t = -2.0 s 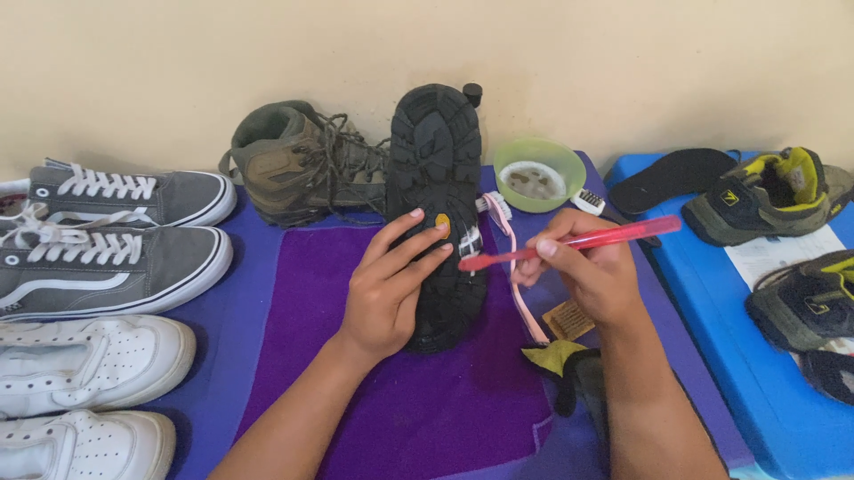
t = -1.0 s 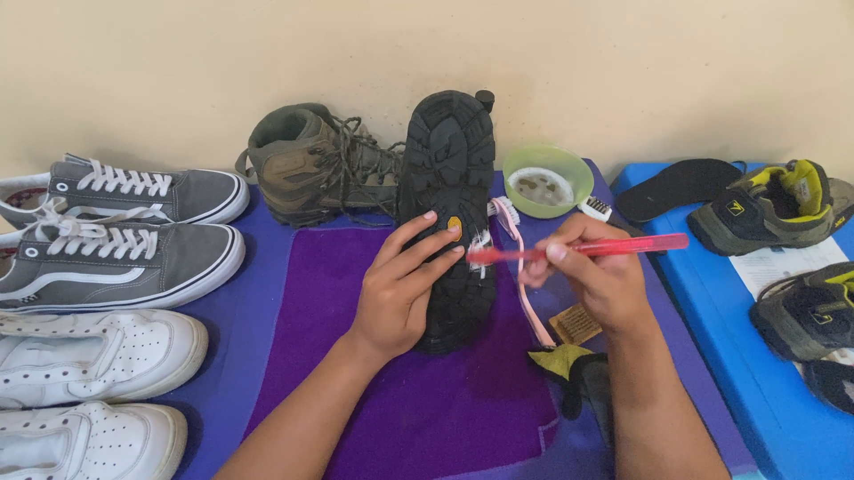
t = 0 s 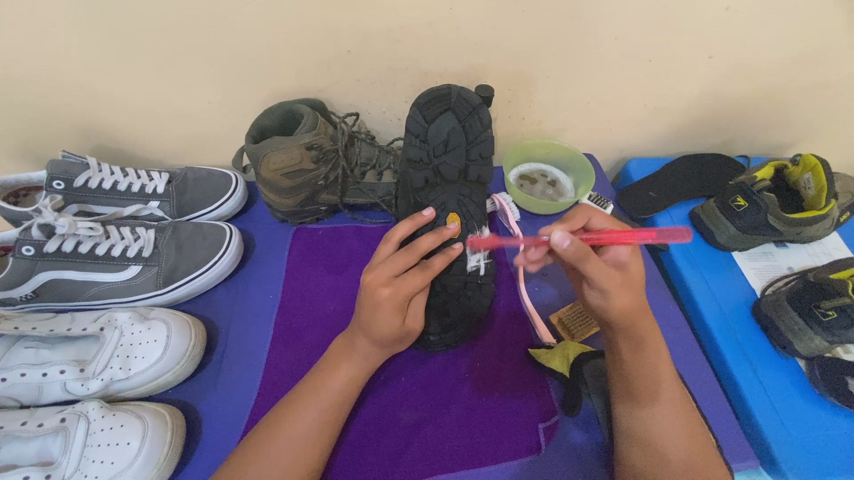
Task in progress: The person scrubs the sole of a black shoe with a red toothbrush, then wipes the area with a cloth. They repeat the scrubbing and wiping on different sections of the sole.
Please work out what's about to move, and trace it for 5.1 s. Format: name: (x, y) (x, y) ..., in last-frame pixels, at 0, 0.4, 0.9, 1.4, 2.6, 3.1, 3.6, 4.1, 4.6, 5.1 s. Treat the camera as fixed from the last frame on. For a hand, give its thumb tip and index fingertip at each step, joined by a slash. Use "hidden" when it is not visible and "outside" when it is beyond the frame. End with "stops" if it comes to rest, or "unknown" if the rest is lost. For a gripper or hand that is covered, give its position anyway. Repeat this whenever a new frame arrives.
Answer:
red toothbrush: (579, 239) (579, 238) (578, 239) (572, 227) (566, 227) (564, 227) (572, 233) stops
right hand: (553, 237)/(544, 235) (556, 235)/(544, 233) (553, 235)/(545, 238) (562, 219)/(546, 224) (564, 215)/(544, 221) (565, 213)/(545, 220) (565, 220)/(548, 231) stops

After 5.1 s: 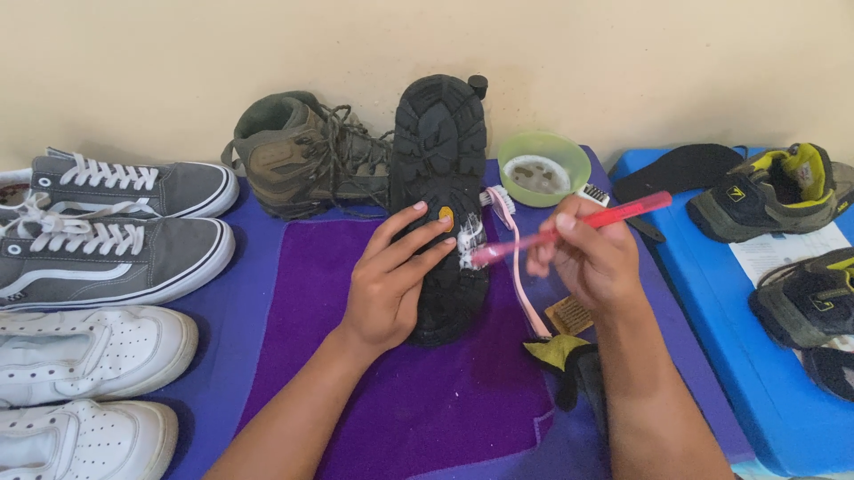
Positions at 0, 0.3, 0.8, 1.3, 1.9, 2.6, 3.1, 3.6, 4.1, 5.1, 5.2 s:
red toothbrush: (571, 229) (602, 216) (523, 288) (506, 314) (506, 314) (506, 314) hidden hidden hidden hidden hidden
grey and yellow cloth: (574, 369) (574, 369) (574, 369) (601, 404) (803, 455) (696, 415) (493, 340) (480, 321) (482, 324) (494, 319) (491, 311)
left hand: (423, 255)/(455, 243) (421, 254)/(454, 244) (421, 254)/(453, 243) (422, 256)/(450, 244) (421, 256)/(450, 244) (419, 252)/(452, 240) (417, 260)/(448, 245) (419, 258)/(454, 252) (413, 257)/(450, 256) (415, 256)/(443, 260) (414, 256)/(442, 261)
right hand: (560, 219)/(546, 230) (598, 202)/(579, 212) (513, 274)/(498, 256) (577, 374)/(580, 331) outside/(850, 391) (739, 357)/(735, 347) (482, 299)/(492, 253) (482, 260)/(475, 240) (476, 263)/(475, 242) (524, 236)/(500, 259) (521, 244)/(509, 280)

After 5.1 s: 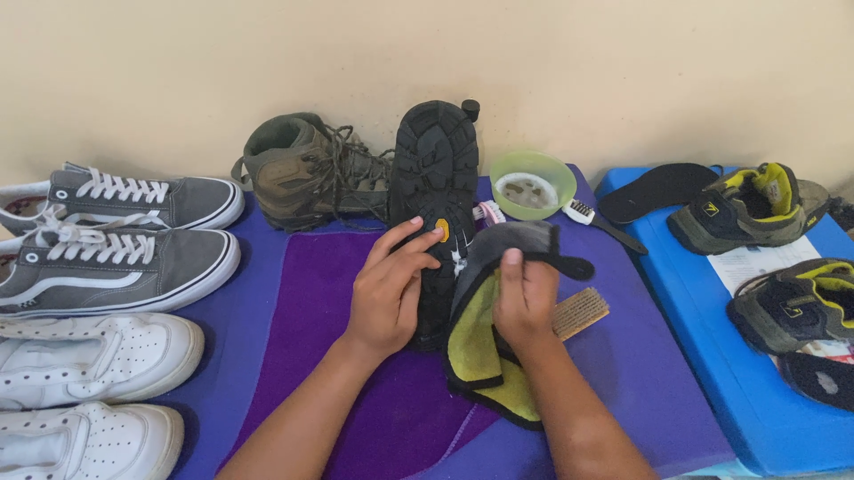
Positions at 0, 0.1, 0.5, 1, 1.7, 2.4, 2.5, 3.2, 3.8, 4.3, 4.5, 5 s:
grey and yellow cloth: (487, 313) (485, 311) (480, 314) (473, 301) (488, 321) (472, 310) (472, 310) (481, 320) (504, 311) (481, 328) (513, 318) (669, 431)
right hand: (515, 244)/(493, 266) (512, 253)/(502, 287) (499, 253)/(493, 289) (456, 306)/(468, 309) (509, 274)/(509, 267) (427, 284)/(455, 271) (437, 291)/(459, 279) (490, 288)/(482, 278) (568, 251)/(544, 259) (488, 269)/(479, 280) (578, 243)/(556, 245) (808, 256)/(769, 319)

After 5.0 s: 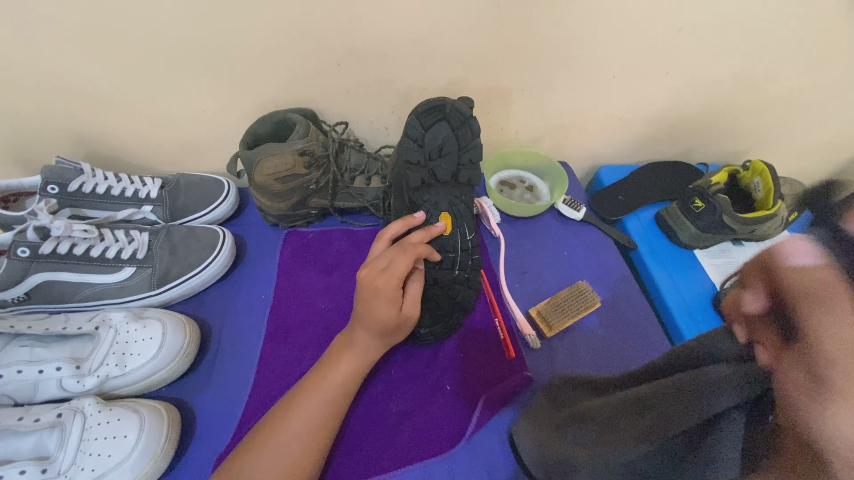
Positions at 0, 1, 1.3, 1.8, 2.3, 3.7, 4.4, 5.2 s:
grey and yellow cloth: (660, 413) (548, 388) (545, 393) (547, 397) (578, 371) (576, 366) stops
right hand: (790, 243)/(754, 304) (484, 257)/(488, 266) (481, 258)/(489, 266) (475, 259)/(488, 264) (476, 267)/(482, 273) (458, 253)/(467, 259) (477, 265)/(481, 278) (456, 246)/(465, 254)

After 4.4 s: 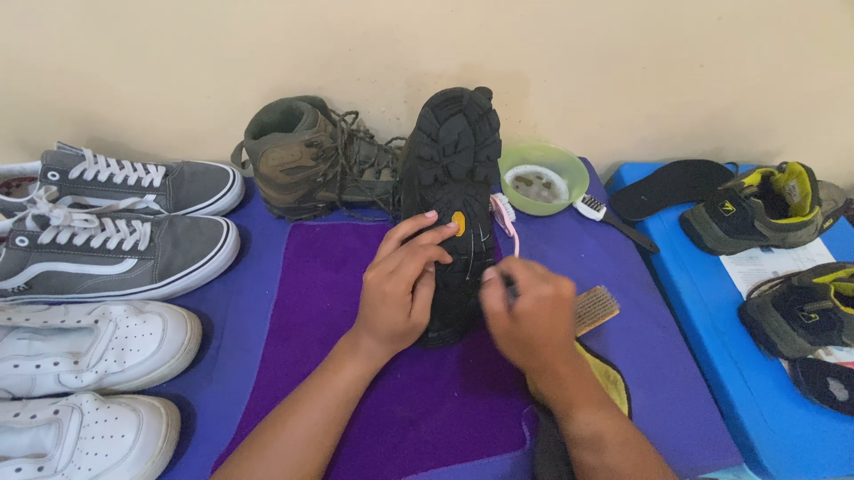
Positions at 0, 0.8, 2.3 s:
grey and yellow cloth: (591, 380) (591, 374) (574, 394)
right hand: (489, 267)/(493, 281) (467, 247)/(477, 255) (502, 242)/(491, 231)

